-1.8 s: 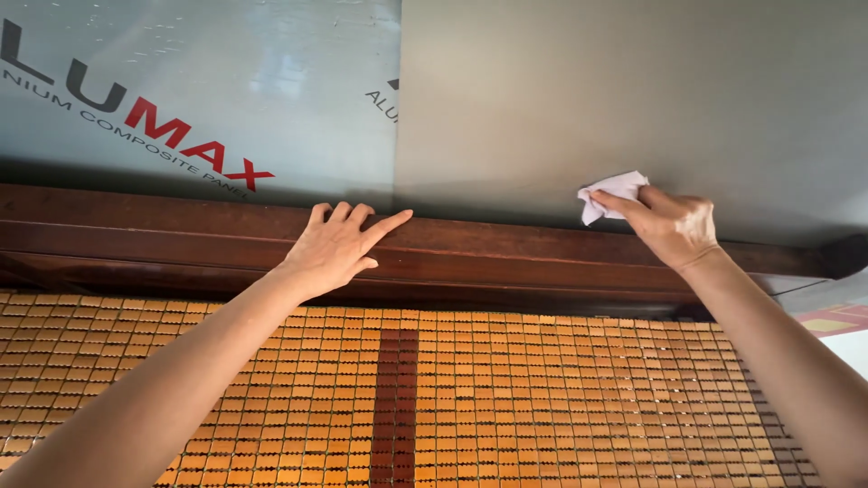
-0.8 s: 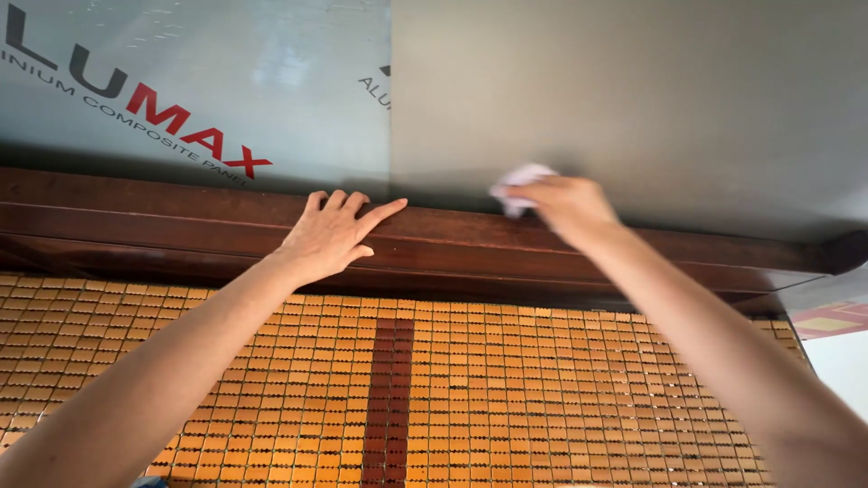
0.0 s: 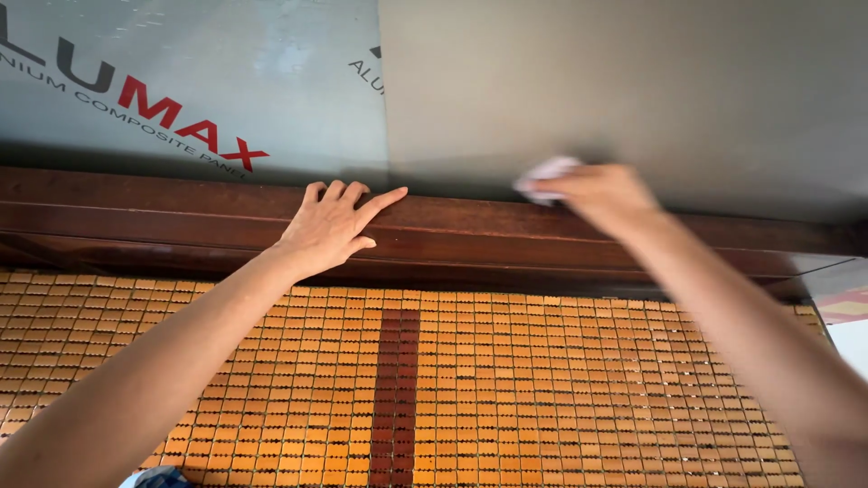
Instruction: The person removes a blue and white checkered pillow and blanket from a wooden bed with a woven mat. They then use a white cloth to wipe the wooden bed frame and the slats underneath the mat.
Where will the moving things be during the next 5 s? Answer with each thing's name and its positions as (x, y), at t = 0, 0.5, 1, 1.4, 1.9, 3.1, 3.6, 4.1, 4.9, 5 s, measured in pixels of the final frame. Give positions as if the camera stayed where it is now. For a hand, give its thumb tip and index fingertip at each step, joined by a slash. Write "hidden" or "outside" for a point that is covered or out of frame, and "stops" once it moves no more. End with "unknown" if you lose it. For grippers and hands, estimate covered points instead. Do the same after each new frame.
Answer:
small white cloth: (545, 180) (683, 196) (448, 168) (648, 158) (589, 253) (682, 210) (734, 217) (764, 221) (268, 232) (263, 225)
left hand: (374, 241)/(403, 185) (376, 239)/(407, 184) (378, 242)/(405, 183) (381, 241)/(407, 182) (387, 242)/(410, 180) (556, 253)/(597, 202) (561, 252)/(593, 191) (350, 259)/(380, 192) (242, 233)/(252, 186) (210, 223)/(231, 194)
right hand: (552, 197)/(534, 188) (678, 216)/(658, 208) (473, 177)/(450, 178) (631, 171)/(613, 166) (596, 254)/(579, 251) (718, 220)/(694, 213) (740, 248)/(738, 219) (756, 221)/(757, 229) (269, 223)/(254, 216) (280, 203)/(269, 200)

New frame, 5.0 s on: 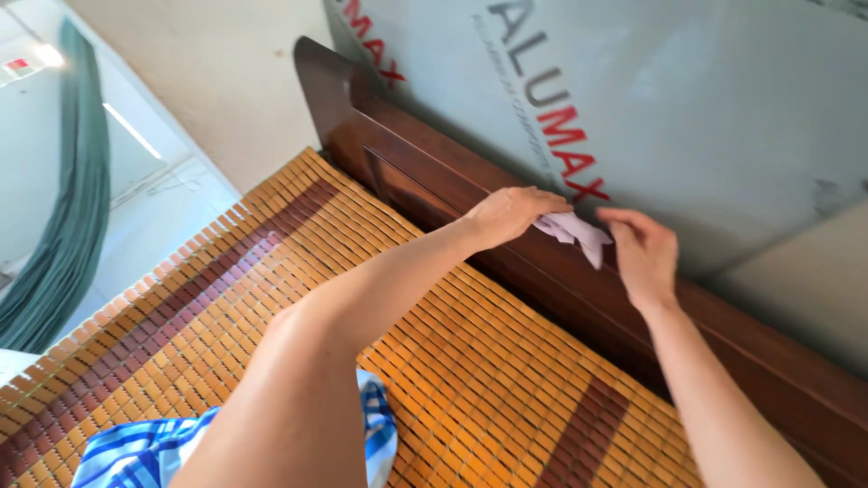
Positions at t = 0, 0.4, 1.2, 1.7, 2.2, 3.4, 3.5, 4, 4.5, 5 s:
small white cloth: (574, 232) (466, 138) (354, 88) (338, 79) (292, 115) (317, 179) (314, 183) (183, 319) (37, 480) (234, 244)
woven bamboo mat: (400, 352) (400, 352) (400, 352) (400, 352) (400, 352) (296, 344) (296, 347) (336, 346) (256, 417) (271, 422)
left hand: (532, 209)/(565, 193) (460, 167)/(445, 148) (348, 117)/(361, 92) (327, 94)/(332, 69) (304, 122)/(295, 111) (304, 201)/(309, 180) (302, 204)/(306, 184) (206, 302)/(193, 313) outside (244, 244)/(233, 244)
right hand: (608, 222)/(596, 214) (563, 216)/(581, 230) (467, 189)/(497, 199) (392, 156)/(428, 167) (406, 168)/(435, 173) (394, 150)/(422, 166) (392, 148)/(422, 167) (389, 147)/(393, 139) (341, 365)/(353, 332) (364, 393)/(374, 343)

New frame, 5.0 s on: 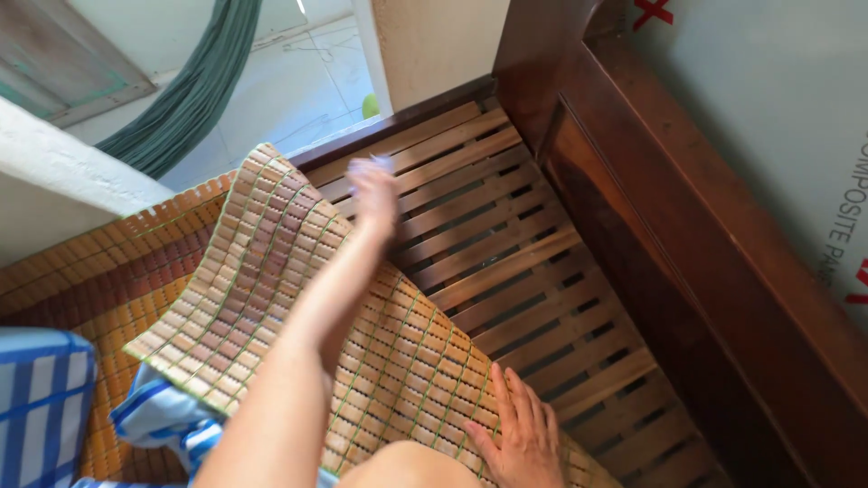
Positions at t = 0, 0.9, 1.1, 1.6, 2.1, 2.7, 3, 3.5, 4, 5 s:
small white cloth: (369, 169) (559, 319) (526, 283) (555, 242) (600, 290) (557, 241) (646, 413) (626, 405) (476, 236) (585, 260)
woven bamboo mat: (346, 352) (362, 378) (258, 315) stops
left hand: (379, 173)/(367, 169) (542, 329)/(570, 326) (511, 284)/(525, 275) (545, 241)/(548, 231) (606, 292)/(591, 295) (556, 267)/(548, 254) (623, 410)/(634, 412) (595, 394)/(599, 381) (481, 247)/(474, 227) (543, 265)/(559, 233)
right hand: (474, 423)/(501, 365) (476, 402)/(514, 353) (698, 423)/(725, 381) outside outside outside outside outside outside (788, 314)/(847, 271)

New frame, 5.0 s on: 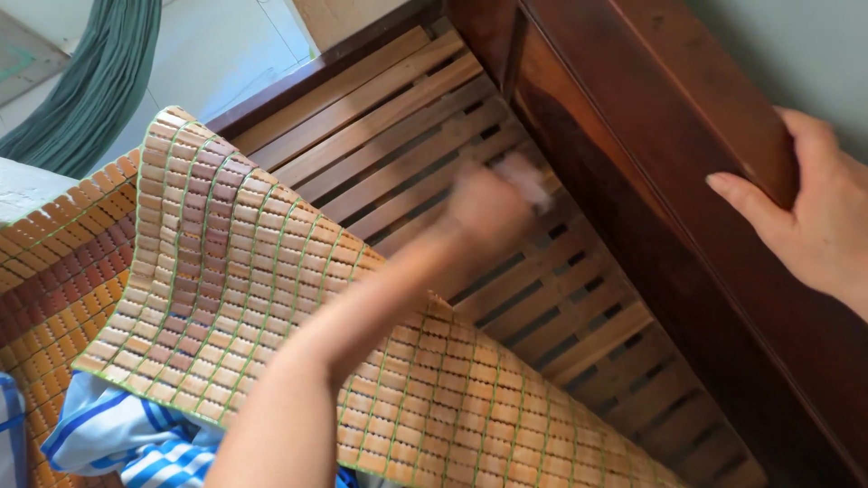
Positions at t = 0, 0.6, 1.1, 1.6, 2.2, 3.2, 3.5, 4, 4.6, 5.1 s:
small white cloth: (523, 182) (434, 77) (364, 47) (441, 113) (376, 161) (367, 165) (379, 186) (362, 190) (487, 105) (471, 157)
left hand: (482, 197)/(491, 160) (439, 71)/(431, 60) (368, 48)/(347, 30) (438, 122)/(426, 113) (373, 179)/(367, 156) (352, 163)/(341, 145) (377, 199)/(364, 176) (354, 193)/(349, 191) (473, 118)/(466, 128) (468, 174)/(465, 163)
right hand: (716, 182)/(772, 117) (704, 177)/(758, 118) (689, 175)/(754, 114) (692, 176)/(753, 114) (704, 181)/(775, 113) (694, 179)/(776, 113) (692, 183)/(771, 118) (698, 183)/(779, 120) (696, 185)/(764, 128) (709, 174)/(782, 115)

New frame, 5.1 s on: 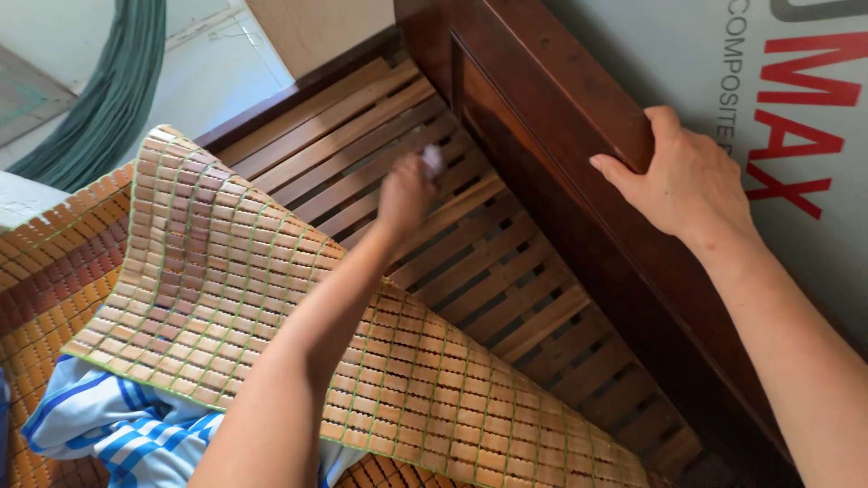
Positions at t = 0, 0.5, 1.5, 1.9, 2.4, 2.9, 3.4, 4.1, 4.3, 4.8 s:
small white cloth: (431, 161) (470, 182) (541, 290) (516, 321) (559, 367) (481, 402) (594, 410) (744, 413) (678, 442) outside
woven bamboo mat: (353, 359) (353, 359) (353, 359) (353, 359) (475, 397) (463, 461) (508, 471) (528, 456) (519, 453) (536, 471)
left hand: (428, 175)/(426, 167) (453, 194)/(455, 181) (522, 285)/(527, 284) (513, 320)/(519, 320) (557, 358)/(564, 360) (487, 405)/(485, 411) (574, 392)/(607, 410) (723, 410)/(745, 410) (672, 425)/(699, 429) (707, 465)/(727, 463)
right hand: (600, 164)/(657, 118) (602, 163)/(660, 118) (628, 179)/(682, 140) (835, 434)/outside (821, 410)/outside outside/(740, 466) outside outside outside outside

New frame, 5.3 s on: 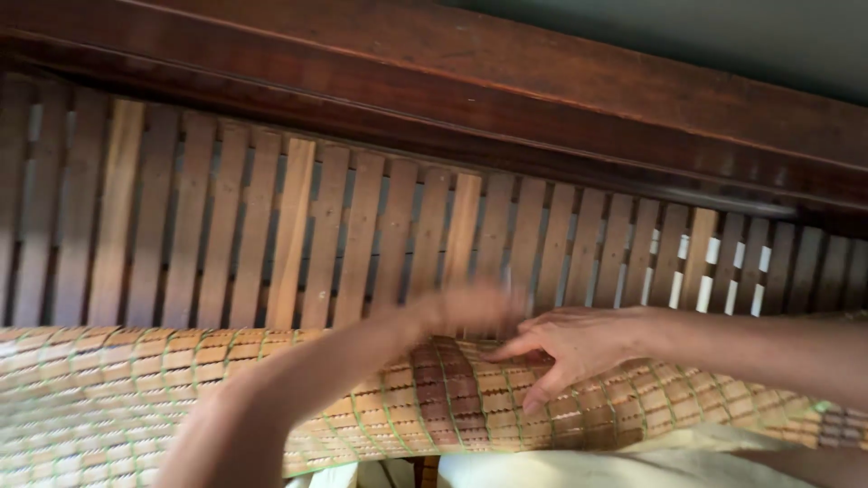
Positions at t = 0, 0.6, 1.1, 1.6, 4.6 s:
small white cloth: (513, 291) (409, 306) (365, 226) (217, 204) (192, 167)
woven bamboo mat: (380, 404) (324, 422) (302, 421) (295, 421) hidden
left hand: (510, 277)/(513, 279) (395, 295)/(401, 287) (352, 247)/(348, 230) (226, 212)/(205, 194) (201, 186)/(184, 161)
right hand: (534, 416)/(493, 353) (527, 434)/(494, 376) (529, 431)/(499, 376) (532, 435)/(501, 384) unknown

